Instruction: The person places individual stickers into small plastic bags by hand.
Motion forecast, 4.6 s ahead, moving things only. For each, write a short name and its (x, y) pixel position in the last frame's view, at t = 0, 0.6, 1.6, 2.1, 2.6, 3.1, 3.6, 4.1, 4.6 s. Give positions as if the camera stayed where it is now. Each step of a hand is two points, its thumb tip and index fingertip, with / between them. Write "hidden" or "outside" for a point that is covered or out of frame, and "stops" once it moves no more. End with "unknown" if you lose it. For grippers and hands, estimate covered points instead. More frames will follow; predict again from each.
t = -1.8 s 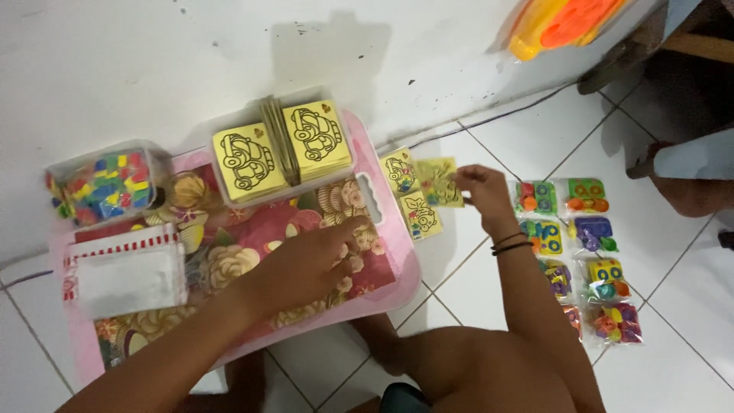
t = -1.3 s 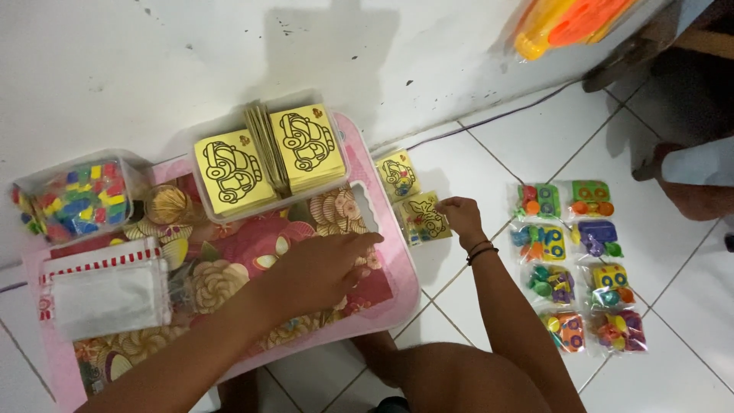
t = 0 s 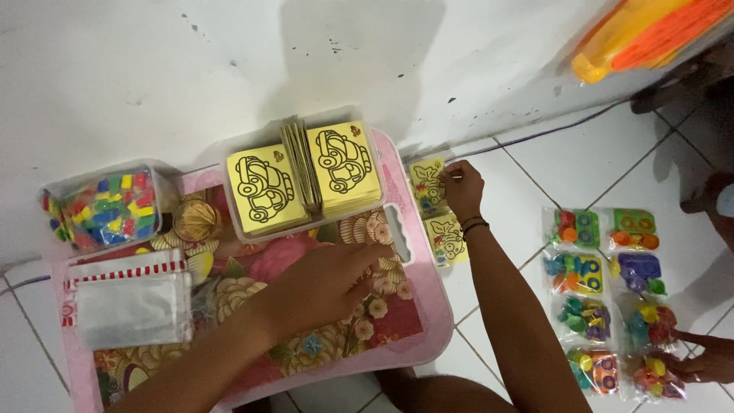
bagged yellow fish sticker card: (430, 187) (425, 191) (377, 259) hidden hidden hidden hidden hidden hidden
small clear plastic bag: (132, 310) (132, 310) (132, 310) (132, 310) (132, 310) (198, 291) (198, 299) (183, 311) (140, 281)
left hand: (369, 280)/(388, 254) (368, 280)/(387, 253) (219, 382)/(249, 327) (151, 403)/(188, 340) (152, 356)/(170, 324) (137, 371)/(154, 331) (112, 367)/(137, 317) (69, 394)/(93, 331) (96, 382)/(93, 371)
right hand: (445, 175)/(445, 175) (437, 192)/(432, 185) (363, 236)/(357, 220) (221, 368)/(223, 314) (231, 328)/(261, 305) (219, 289)/(229, 287) (193, 283)/(183, 276) (141, 336)/(96, 339) outside

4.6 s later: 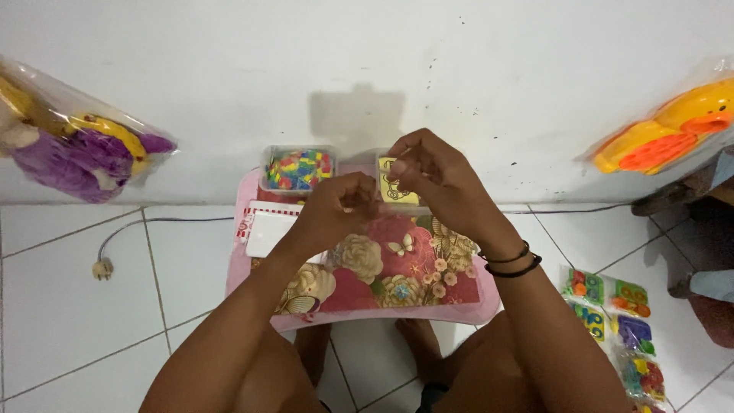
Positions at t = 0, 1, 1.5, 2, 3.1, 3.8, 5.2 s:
small clear plastic bag: (382, 181) (388, 188) (364, 183) (369, 197) (365, 199) stops
left hand: (381, 206)/(376, 204) (382, 208)/(388, 192) (365, 192)/(366, 187) (367, 204)/(372, 200) (358, 207)/(371, 200) stops
right hand: (394, 167)/(394, 154) (396, 186)/(397, 192) (414, 186)/(408, 177) (417, 206)/(410, 196) (426, 192)/(423, 183) (416, 201)/(423, 182) (403, 214)/(411, 187)

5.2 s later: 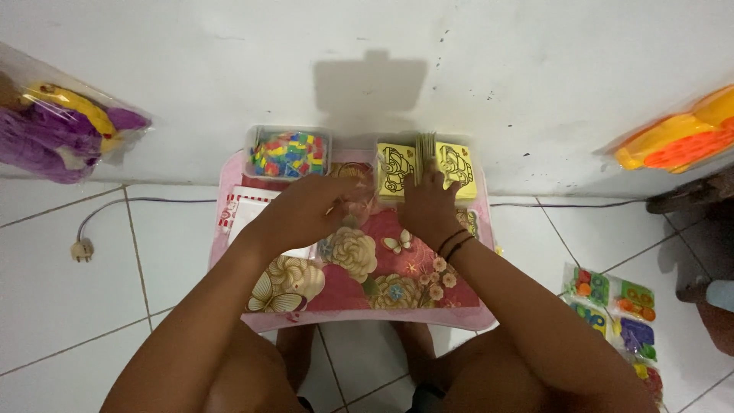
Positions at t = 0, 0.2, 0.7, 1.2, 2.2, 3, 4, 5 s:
small clear plastic bag: (360, 200) (360, 200) (356, 200) (354, 199) (356, 200) (364, 210) (345, 204) (363, 210)
yellow car sticker card: hidden hidden hidden hidden (408, 161) (460, 164) (431, 149) (438, 178)
left hand: (345, 203)/(369, 196) (341, 204)/(361, 196) (340, 206)/(357, 196) (337, 209)/(350, 205) (334, 209)/(359, 194) (359, 218)/(370, 218) (348, 219)/(325, 226) (375, 232)/(335, 233)
right hand: (400, 208)/(411, 177) (407, 194)/(403, 188) (404, 194)/(403, 186) (401, 194)/(400, 186) (417, 161)/(420, 163) (484, 155)/(486, 153) (469, 179)/(473, 160) (468, 162)/(501, 183)

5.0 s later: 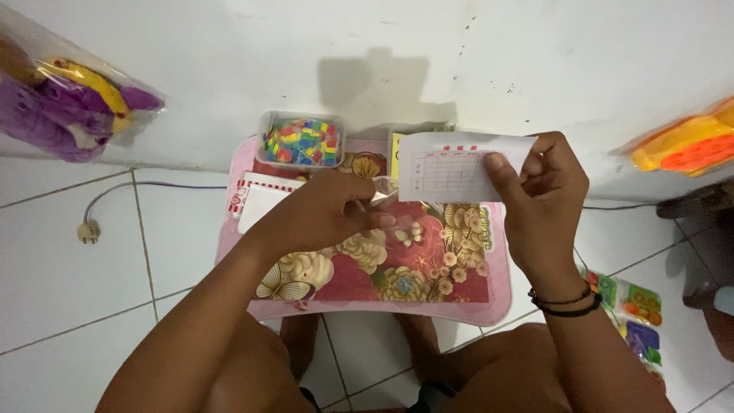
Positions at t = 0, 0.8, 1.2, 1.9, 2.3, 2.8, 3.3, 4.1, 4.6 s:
small clear plastic bag: (382, 198) (378, 207) (383, 212) (411, 199) (413, 198) (411, 208) (414, 197) (410, 202) (412, 185)
yellow car sticker card: (461, 168) (435, 187) (410, 199) (413, 199) (410, 198) (399, 218) (401, 209) (393, 219) (392, 203)
left hand: (393, 221)/(351, 221) (390, 208)/(382, 221) (395, 197)/(373, 218) (416, 240)/(412, 190) (403, 220)/(418, 197) (381, 222)/(378, 218) (373, 209)/(364, 214) (391, 195)/(387, 197) (398, 201)/(401, 182)
right hand: (493, 153)/(528, 174) (460, 171)/(471, 165) (430, 180)/(442, 165) (428, 189)/(428, 167) (418, 194)/(426, 175) (414, 206)/(417, 161) (460, 174)/(475, 130) (412, 205)/(410, 186) (430, 185)/(429, 187)

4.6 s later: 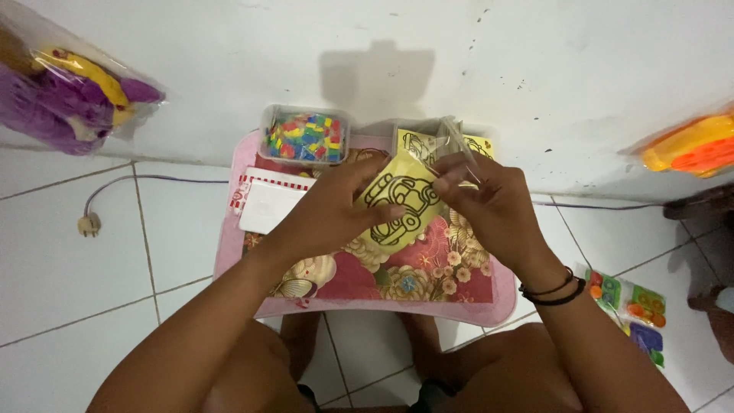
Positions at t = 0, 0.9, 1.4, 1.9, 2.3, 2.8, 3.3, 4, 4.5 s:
small clear plastic bag: (419, 184) (398, 187) (323, 121) (234, 105) (252, 110) (313, 137) (376, 187) (412, 215) (413, 221)
yellow car sticker card: (397, 202) (375, 203) (312, 150) (230, 135) (248, 139) (300, 164) (354, 211) (384, 236) (387, 245)
strip of small multicolored packets: hidden hidden hidden hidden hidden hidden (474, 100) (483, 174) (433, 201)
left hand: (405, 201)/(407, 180) (372, 192)/(384, 175) (308, 155)/(303, 124) (221, 140)/(224, 111) (237, 138)/(246, 126) (295, 163)/(300, 149) (358, 203)/(367, 186) (393, 226)/(405, 198) (402, 233)/(417, 204)
right hand: (437, 184)/(436, 186) (442, 187)/(445, 190) (402, 205)/(392, 191) (348, 185)/(339, 166) (342, 186)/(331, 173) (373, 144)/(364, 132) (483, 103)/(494, 94) (497, 178)/(506, 169) (470, 190)/(454, 189)

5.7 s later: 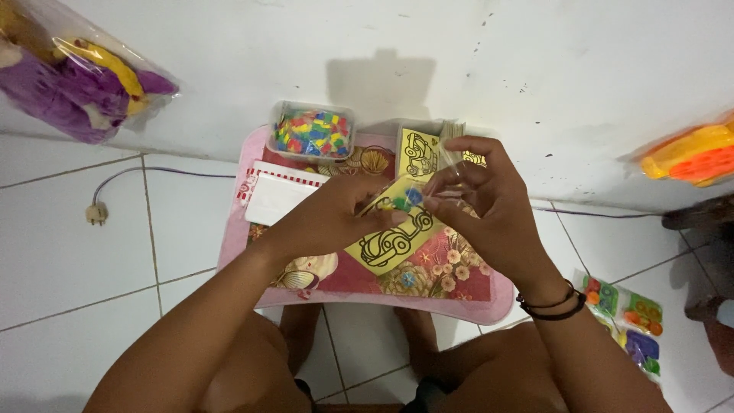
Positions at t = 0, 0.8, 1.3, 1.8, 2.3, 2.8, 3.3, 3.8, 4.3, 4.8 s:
small clear plastic bag: (413, 209) (405, 212) (402, 217) (401, 219) (409, 208) (406, 209) (402, 207) (400, 197) (348, 145) (330, 157)
yellow car sticker card: (393, 228) (387, 228) (384, 233) (385, 238) (395, 222) (392, 222) (385, 219) (381, 211) (333, 163) (317, 173)
strip of small multicolored packets: (400, 203) (387, 208) (381, 220) (375, 234) (391, 213) (385, 215) (381, 210) (369, 210) (319, 168) (303, 176)
left hand: (402, 213)/(402, 222) (394, 207)/(395, 209) (399, 204)/(392, 210) (398, 196)/(398, 208) (390, 225)/(405, 176) (378, 241)/(399, 184) (384, 234)/(397, 171) (370, 234)/(387, 178) (328, 187)/(332, 146) (310, 200)/(316, 159)
right hand: (427, 207)/(444, 144) (413, 218)/(427, 149) (406, 218)/(427, 142) (395, 222)/(416, 142) (413, 192)/(431, 135) (409, 199)/(427, 133) (404, 214)/(411, 150) (422, 192)/(431, 137) (427, 159)/(431, 128) (363, 190)/(379, 168)

